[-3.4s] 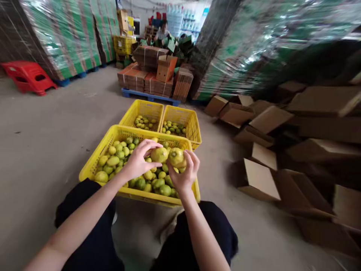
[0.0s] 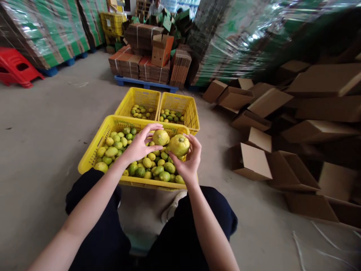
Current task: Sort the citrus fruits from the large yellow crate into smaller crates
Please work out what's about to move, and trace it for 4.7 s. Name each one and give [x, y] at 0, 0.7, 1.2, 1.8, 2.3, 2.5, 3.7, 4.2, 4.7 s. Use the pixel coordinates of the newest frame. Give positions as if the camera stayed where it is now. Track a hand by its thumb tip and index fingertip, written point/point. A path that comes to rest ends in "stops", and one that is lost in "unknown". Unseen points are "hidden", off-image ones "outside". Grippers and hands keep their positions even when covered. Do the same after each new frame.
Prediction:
smooth yellow lemon: [161, 138] [158, 141] [158, 142] [151, 138] [159, 137] [162, 139] [149, 138] [151, 139] [158, 133]
large bumpy yellow-green lemon: [179, 145] [172, 150] [174, 146] [167, 143] [175, 139] [179, 141] [170, 144] [168, 145] [177, 144]
left hand: [163, 148]/[163, 129] [165, 139]/[161, 134] [155, 130]/[159, 134] [150, 131]/[155, 129] [165, 149]/[164, 129] [167, 150]/[169, 132] [148, 131]/[156, 130] [148, 132]/[157, 132] [165, 145]/[158, 125]
right hand: [169, 152]/[187, 136] [172, 148]/[174, 144] [179, 138]/[171, 136] [172, 133]/[166, 135] [164, 147]/[181, 130] [168, 145]/[187, 128] [170, 143]/[173, 134] [173, 135]/[159, 142] [165, 149]/[188, 137]

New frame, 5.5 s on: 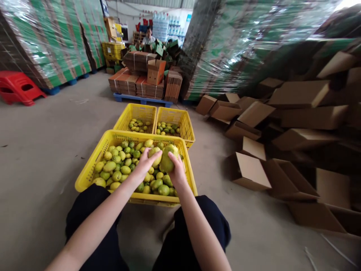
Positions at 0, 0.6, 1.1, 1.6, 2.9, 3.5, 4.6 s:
smooth yellow lemon: [155, 156] [161, 159] [156, 156] [154, 152] [142, 146] [136, 146] [144, 151]
large bumpy yellow-green lemon: [169, 158] [179, 169] [173, 161] [169, 158] [162, 154] [167, 154] [170, 151]
left hand: [163, 150]/[157, 150] [157, 150]/[164, 153] [153, 150]/[162, 152] [158, 150]/[156, 141] [138, 136]/[147, 137] [134, 137]/[140, 136] [139, 143]/[142, 139]
right hand: [169, 151]/[170, 150] [184, 160]/[177, 161] [178, 154]/[171, 155] [175, 151]/[169, 152] [172, 144]/[164, 144] [175, 146]/[164, 144] [178, 142]/[171, 136]

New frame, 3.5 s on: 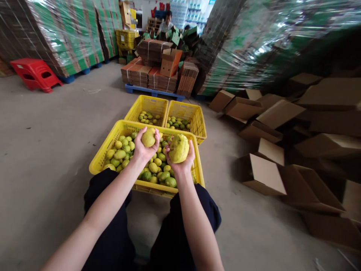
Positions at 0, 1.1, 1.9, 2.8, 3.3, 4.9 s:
smooth yellow lemon: [148, 138] [155, 143] [156, 144] [142, 157] [135, 163] hidden
large bumpy yellow-green lemon: [179, 148] [182, 145] [176, 147] [219, 168] [195, 166] hidden
left hand: [146, 129]/[153, 128] [151, 135]/[154, 131] [151, 135]/[156, 133] unknown
right hand: [188, 141]/[177, 138] [191, 137]/[185, 130] [188, 138]/[181, 132] [228, 163]/[220, 155] [200, 159]/[194, 156] [166, 180]/[166, 173]

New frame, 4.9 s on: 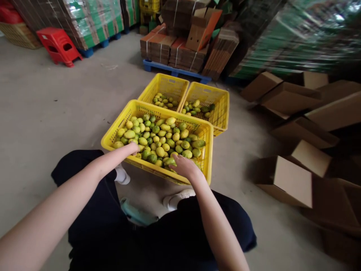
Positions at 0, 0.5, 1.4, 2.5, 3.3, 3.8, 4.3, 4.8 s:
plump yellow lemon: hidden [148, 137] [138, 130] [168, 127] [161, 133] [162, 123] [167, 128] [172, 138]
small green-yellow lemon: hidden hidden hidden [182, 132] [175, 133] [178, 125] [176, 124] [167, 129]
left hand: [145, 154]/[144, 151] [144, 133]/[147, 136] [134, 123]/[142, 127] [170, 136]/[171, 123] [163, 119]/[169, 132] [164, 125]/[161, 117] [167, 136]/[169, 121] [165, 132]/[167, 124]
right hand: [171, 164]/[173, 158] [174, 167]/[175, 160] [159, 136]/[160, 139] [177, 133]/[182, 126] [177, 121]/[175, 133] [173, 124]/[182, 127] [166, 129]/[178, 113] [164, 146]/[167, 118]

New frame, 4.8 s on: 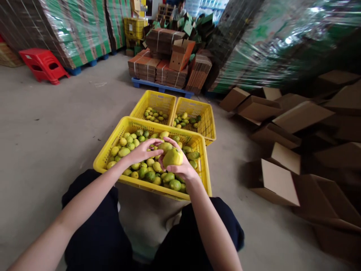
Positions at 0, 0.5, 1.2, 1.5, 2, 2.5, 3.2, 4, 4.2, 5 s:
plump yellow lemon: [172, 158] [181, 148] [177, 148] [174, 154] [174, 153] [178, 146] [180, 149] [177, 155] [178, 156] [175, 154]
small green-yellow lemon: [165, 148] [158, 140] [161, 146] [163, 150] [162, 150] [164, 145] [152, 146] [150, 150] [150, 151] [155, 147]
left hand: [163, 152]/[164, 142] [161, 147]/[160, 134] [167, 153]/[161, 143] [164, 142]/[164, 152] [164, 140]/[163, 150] [168, 153]/[166, 140] [158, 136]/[159, 138] [154, 139]/[154, 145] [150, 142]/[153, 145] [154, 141]/[159, 145]
right hand: [166, 169]/[164, 138] [169, 151]/[178, 138] [173, 147]/[179, 137] [177, 141]/[171, 150] [175, 146]/[171, 148] [170, 152]/[181, 139] [181, 141]/[177, 144] [178, 142]/[172, 146] [179, 141]/[172, 147] [177, 147]/[175, 147]

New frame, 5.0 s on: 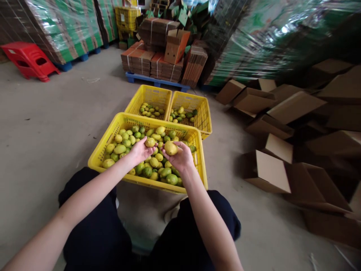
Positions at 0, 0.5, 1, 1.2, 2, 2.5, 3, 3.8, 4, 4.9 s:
plump yellow lemon: [171, 148] [169, 146] [172, 141] [171, 141] [170, 151] [175, 150] [177, 141] [180, 133] [173, 136] [176, 137]
small green-yellow lemon: [150, 142] [152, 142] [157, 140] [159, 140] [159, 142] [161, 145] [161, 135] [154, 131] [156, 134] [158, 132]
left hand: [149, 136]/[154, 140] [149, 136]/[155, 143] [160, 148]/[154, 136] [159, 147]/[157, 135] [165, 142]/[165, 139] [158, 138]/[161, 142] [160, 127]/[165, 130] [152, 121]/[155, 114] [154, 123]/[158, 117] [153, 128]/[161, 128]
right hand: [172, 141]/[171, 141] [171, 137]/[165, 141] [166, 145]/[174, 134] [165, 147]/[173, 136] [163, 145]/[165, 147] [174, 136]/[172, 139] [177, 128]/[175, 132] [189, 125]/[184, 119] [185, 126]/[178, 125] [183, 132]/[175, 130]

